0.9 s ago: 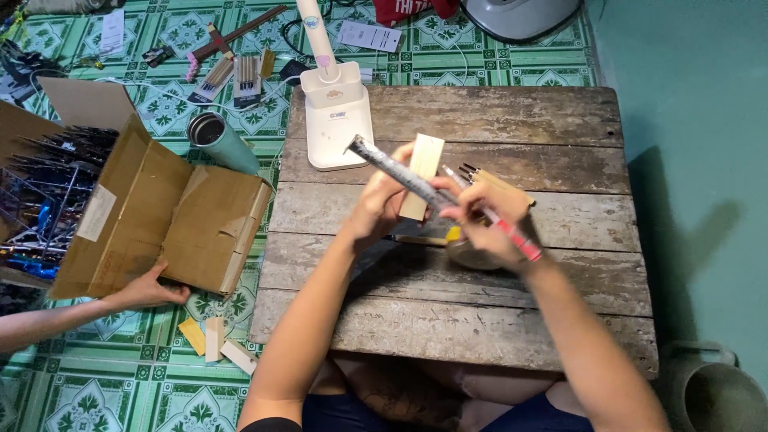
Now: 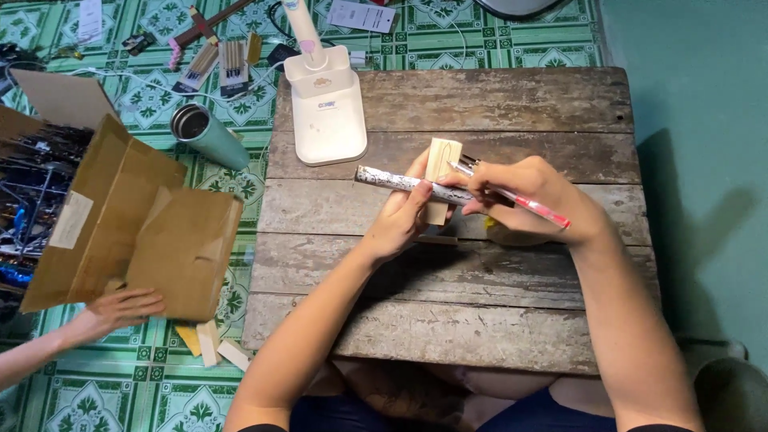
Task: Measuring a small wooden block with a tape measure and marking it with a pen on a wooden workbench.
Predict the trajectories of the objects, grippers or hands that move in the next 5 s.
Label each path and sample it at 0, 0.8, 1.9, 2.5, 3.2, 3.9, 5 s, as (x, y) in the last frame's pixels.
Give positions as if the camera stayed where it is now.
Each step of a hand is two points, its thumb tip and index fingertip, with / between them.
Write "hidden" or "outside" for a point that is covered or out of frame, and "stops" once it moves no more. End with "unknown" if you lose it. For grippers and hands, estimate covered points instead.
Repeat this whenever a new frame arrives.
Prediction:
small wooden block: (440, 180) (425, 190) (395, 245) (420, 285) stops
tape measure with yellow button: (510, 228) (461, 212) (511, 124) (578, 178) (478, 195) (481, 179) (490, 185)
red and white pen: (514, 197) (491, 210) (520, 135) (608, 124) (542, 163) (513, 186) (521, 185)
left hand: (425, 181)/(435, 139) (407, 192)/(418, 157) (399, 259)/(386, 228) (417, 303)/(418, 274) (508, 204)/(484, 176) (362, 127)/(361, 91) (445, 175)/(439, 143)
right hand: (478, 210)/(471, 205) (456, 218)/(459, 214) (510, 137)/(507, 132) (565, 112)/(591, 120) (472, 160)/(522, 167) (449, 207)/(505, 183) (471, 209)/(509, 188)

